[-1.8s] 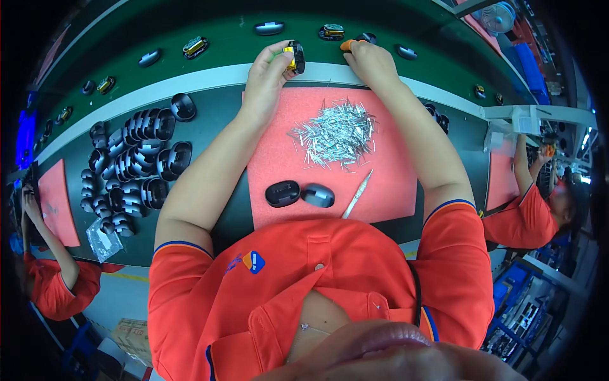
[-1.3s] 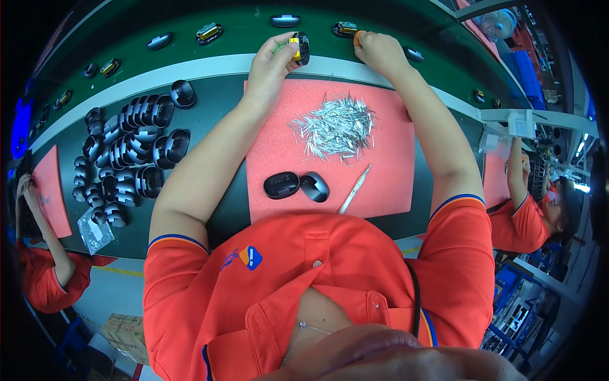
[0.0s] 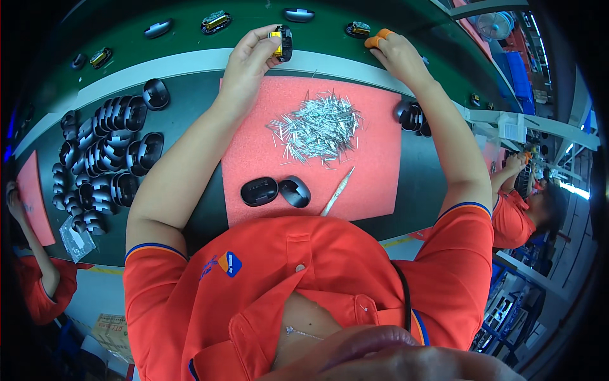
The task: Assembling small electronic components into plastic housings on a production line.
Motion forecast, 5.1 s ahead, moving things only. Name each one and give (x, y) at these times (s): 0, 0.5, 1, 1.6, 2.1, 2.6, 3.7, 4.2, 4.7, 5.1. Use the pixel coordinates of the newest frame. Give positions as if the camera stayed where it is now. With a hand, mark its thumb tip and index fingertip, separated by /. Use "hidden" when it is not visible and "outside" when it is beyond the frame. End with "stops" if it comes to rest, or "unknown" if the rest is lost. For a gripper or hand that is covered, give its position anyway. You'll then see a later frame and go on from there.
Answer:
black case insert with yellow battery: (282, 44) (283, 43) (281, 44) (280, 45) (293, 47) (318, 59) (318, 63) (410, 76) (450, 86) (460, 92)
glossy gray oval lid: (401, 50) (401, 50) (401, 50) (401, 50) (429, 64) (361, 45) (326, 60) (402, 79) hidden hidden
glossy gray oval lid: (435, 65) (435, 65) (435, 65) (435, 65) (435, 65) (435, 65) (435, 65) (435, 65) (435, 65) (471, 82)
left hand: (274, 38)/(281, 29) (269, 38)/(278, 30) (270, 36)/(278, 28) (260, 37)/(268, 29) (266, 39)/(272, 31) (304, 56)/(303, 44) (311, 64)/(307, 52) (395, 54)/(379, 42) (418, 57)/(426, 47) (343, 39)/(342, 26)
right hand: (373, 49)/(375, 45) (377, 56)/(375, 49) (363, 55)/(363, 48) (376, 71)/(373, 56) (434, 58)/(442, 68) (378, 44)/(371, 31) (325, 68)/(333, 54) (379, 80)/(406, 43) (440, 79)/(457, 77) (443, 66)/(445, 72)

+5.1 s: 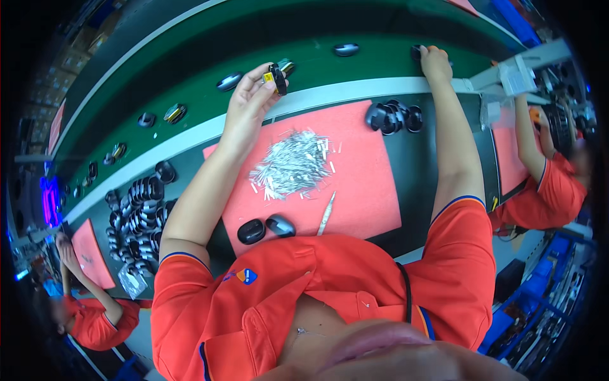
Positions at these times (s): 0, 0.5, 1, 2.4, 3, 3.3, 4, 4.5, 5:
black case insert with yellow battery: (447, 64) (464, 66) stops
black case insert with yellow battery: (275, 79) (250, 105) (254, 106) (283, 99) (427, 60) (421, 61) (379, 66) stops
black case insert with yellow battery: (286, 67) (286, 67) (286, 67) (286, 67) (293, 69) (297, 70) (254, 108) (254, 113) (250, 114)
glossy gray oval lid: (418, 51) (265, 82) (277, 89) (305, 92) hidden hidden hidden hidden hidden
glossy gray oval lid: (345, 49) (345, 49) (345, 49) (345, 49) (345, 49) (345, 49) (293, 80) (279, 92) (283, 91)
left hand: (275, 80)/(277, 66) (267, 96)/(269, 82) (275, 101)/(276, 85) (298, 95)/(285, 75) (349, 60)/(347, 44) (300, 71)/(301, 58) (266, 102)/(269, 88) (271, 105)/(275, 92) (271, 106)/(275, 94)
right hand: (423, 45)/(430, 51) (339, 58)/(340, 43) (294, 97)/(302, 72) (297, 108)/(305, 60) (417, 60)/(433, 45) (408, 38)/(422, 42) (307, 84)/(305, 60) (288, 105)/(294, 79) (290, 105)/(298, 79)

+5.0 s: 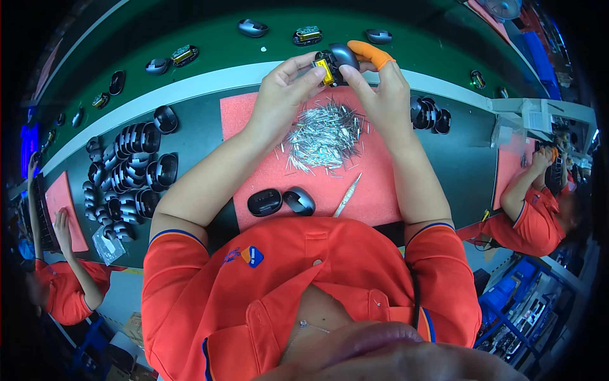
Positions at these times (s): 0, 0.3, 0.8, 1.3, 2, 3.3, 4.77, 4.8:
black case insert with yellow battery: (326, 69) (326, 69) (377, 61) (443, 54) (473, 84) stops
black case insert with yellow battery: (307, 35) (307, 35) (307, 35) (344, 35) (290, 64) (309, 73) (414, 49) (414, 49)
black case insert with yellow battery: (185, 55) (185, 55) (185, 55) (185, 55) (185, 55) (185, 55) (267, 57) (263, 62)
glossy gray oval lid: (344, 56) (338, 63) (377, 60) hidden hidden hidden hidden hidden
glossy gray oval lid: (379, 36) (379, 36) (379, 36) (379, 36) (337, 37) (314, 67) hidden hidden
glossy gray oval lid: (252, 28) (252, 28) (252, 28) (252, 28) (252, 28) (252, 28) (365, 25) (365, 28)
left hand: (321, 68)/(321, 57) (321, 69)/(320, 56) (350, 40)/(343, 32) (340, 43)/(340, 24) (295, 59)/(286, 41) (308, 71)/(310, 59) (290, 52)/(291, 36) (284, 52)/(284, 36)
right hand: (341, 72)/(357, 49) (335, 74)/(345, 54) (362, 74)/(376, 30) (427, 47)/(446, 37) (355, 31)/(359, 15) (328, 74)/(342, 50) (361, 33)/(375, 20) (361, 33)/(375, 22)

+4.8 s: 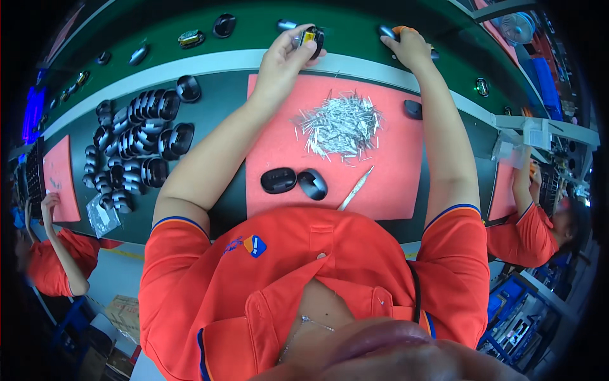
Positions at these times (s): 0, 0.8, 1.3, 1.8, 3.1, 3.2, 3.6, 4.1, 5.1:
black case insert with yellow battery: (311, 41) (315, 48) (323, 46) (327, 57) (335, 61) (337, 64) (407, 37) (412, 39) (433, 47)
black case insert with yellow battery: (191, 39) (191, 39) (191, 39) (191, 39) (191, 39) (191, 39) (261, 29) (269, 25) (316, 50)
glossy gray oval lid: (388, 33) (342, 53) (350, 50) (350, 52) (345, 63) (346, 71) hidden hidden hidden
glossy gray oval lid: (286, 26) (286, 26) (286, 26) (286, 26) (286, 26) (286, 26) (286, 26) (286, 26) (352, 50)
left hand: (316, 42)/(315, 29) (313, 49)/(319, 31) (314, 51)/(317, 34) (320, 56)/(323, 46) (329, 62)/(320, 47) (333, 62)/(322, 45) (279, 29)/(273, 5) (288, 24)/(283, 14) (318, 51)/(320, 40)
right hand: (381, 38)/(395, 30) (348, 58)/(347, 32) (360, 55)/(360, 42) (353, 65)/(361, 45) (333, 85)/(355, 39) (329, 91)/(345, 39) (396, 42)/(417, 21) (395, 29)/(415, 40) (362, 43)/(359, 29)

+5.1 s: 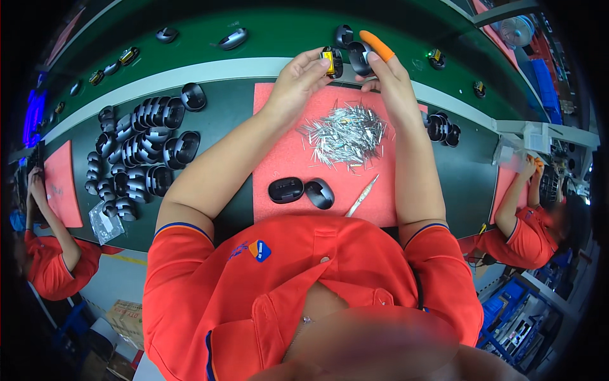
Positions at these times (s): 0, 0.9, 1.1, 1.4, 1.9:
glossy gray oval lid: (360, 59) (350, 57) (352, 56) (352, 56) (348, 64)
right hand: (369, 53)/(366, 37) (349, 70)/(358, 50) (350, 69)/(361, 50) stops

